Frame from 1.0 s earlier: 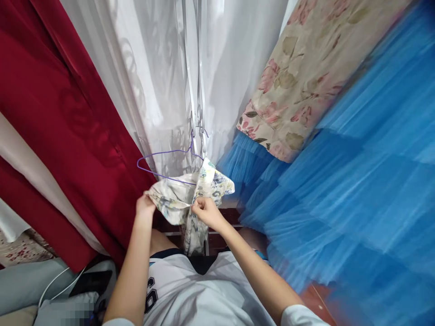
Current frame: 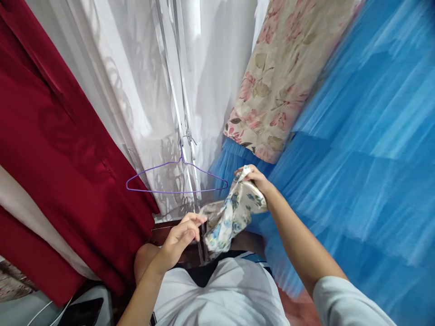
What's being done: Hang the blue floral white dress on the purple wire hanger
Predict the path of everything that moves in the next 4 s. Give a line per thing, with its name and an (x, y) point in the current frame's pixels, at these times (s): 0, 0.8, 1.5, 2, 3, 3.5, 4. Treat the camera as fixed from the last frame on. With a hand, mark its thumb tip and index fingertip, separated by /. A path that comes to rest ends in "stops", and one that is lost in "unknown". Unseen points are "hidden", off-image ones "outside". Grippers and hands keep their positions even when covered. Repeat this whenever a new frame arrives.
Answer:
blue floral white dress: (230, 214) (205, 215) (184, 209) (192, 211) (130, 264) (191, 208) (196, 219)
purple wire hanger: (179, 176) (179, 176) (179, 166) (181, 161) (151, 194) (195, 156) (194, 165)
left hand: (192, 230)/(197, 241) (177, 217)/(171, 224) (134, 174)/(136, 169) (152, 171)/(154, 167) (197, 173)/(205, 181) unknown
right hand: (240, 180)/(244, 183) (209, 168)/(212, 169) (207, 175)/(207, 176) (227, 166)/(234, 178) (208, 207)/(204, 208) (236, 174)/(234, 183) (240, 211)/(245, 207)

